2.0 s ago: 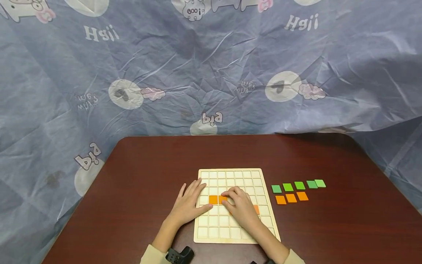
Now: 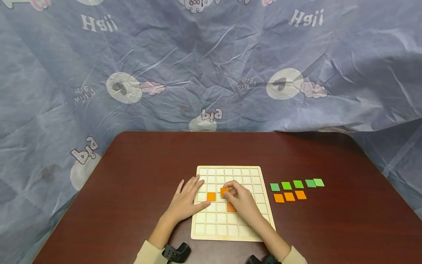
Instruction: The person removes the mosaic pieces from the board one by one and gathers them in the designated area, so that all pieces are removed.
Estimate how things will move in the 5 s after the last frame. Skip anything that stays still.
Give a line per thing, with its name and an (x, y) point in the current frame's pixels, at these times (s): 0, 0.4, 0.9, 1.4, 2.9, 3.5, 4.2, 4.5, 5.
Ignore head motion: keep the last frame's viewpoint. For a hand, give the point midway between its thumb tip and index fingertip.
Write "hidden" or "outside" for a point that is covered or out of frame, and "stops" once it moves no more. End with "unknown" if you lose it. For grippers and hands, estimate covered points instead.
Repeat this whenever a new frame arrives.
orange square tile: (225, 192) (233, 190) (248, 189) (267, 190) (315, 193) stops
right hand: (227, 192) (236, 189) (251, 187) (271, 187) (318, 190) (317, 192) (308, 186) (275, 186) (225, 190)

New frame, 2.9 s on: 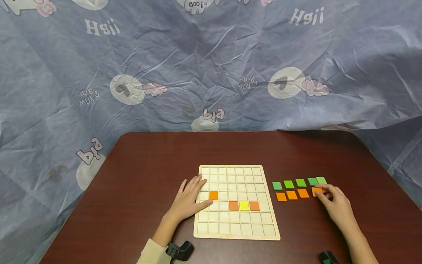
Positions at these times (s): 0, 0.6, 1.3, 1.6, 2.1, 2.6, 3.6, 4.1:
orange square tile: (214, 196) (214, 196) (214, 196) (214, 196) (214, 196) (214, 196) (214, 196) (221, 191)
right hand: (320, 189) (320, 191) (310, 185) (277, 185) (227, 189) (218, 194) (216, 196) (223, 191)

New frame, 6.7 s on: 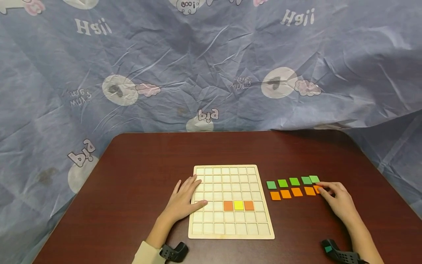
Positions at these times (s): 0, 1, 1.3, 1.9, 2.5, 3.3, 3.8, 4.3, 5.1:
salmon-orange square tile: (249, 205) (249, 205) (249, 205) (249, 205) (250, 207) (271, 202) (279, 208) stops
right hand: (324, 186) (268, 195) (261, 199) (256, 203) (254, 207) (273, 201) (281, 207) (281, 207) (268, 201)

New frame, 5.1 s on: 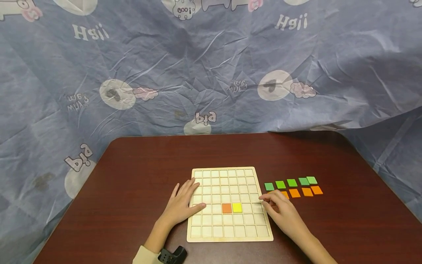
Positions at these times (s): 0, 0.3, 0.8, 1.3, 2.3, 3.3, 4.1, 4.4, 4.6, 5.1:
yellow square tile: (237, 208) (237, 208) (237, 208) (237, 208) (237, 207) (272, 203) (290, 206) stops
right hand: (266, 202) (244, 200) (232, 206) (232, 208) (238, 208) (273, 202) (291, 206) (290, 206) (289, 205) (274, 204)

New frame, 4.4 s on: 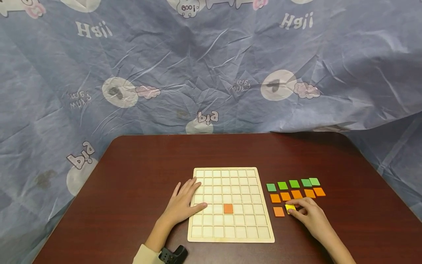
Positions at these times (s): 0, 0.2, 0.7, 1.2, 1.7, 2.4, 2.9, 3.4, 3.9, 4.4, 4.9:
salmon-orange square tile: (228, 208) (228, 208) (228, 208) (228, 208) (228, 209) (229, 210) (234, 209) (261, 206) (293, 203) (304, 206) (303, 206)
right hand: (292, 207) (291, 207) (276, 205) (242, 205) (232, 209) (233, 210) (239, 210) (265, 203) (297, 198) (308, 204) (306, 204)

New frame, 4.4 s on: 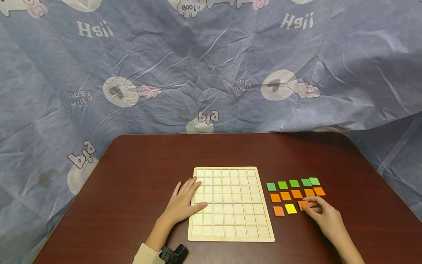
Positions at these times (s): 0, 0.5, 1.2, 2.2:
right hand: (308, 203) (306, 204) (305, 205) (309, 178)

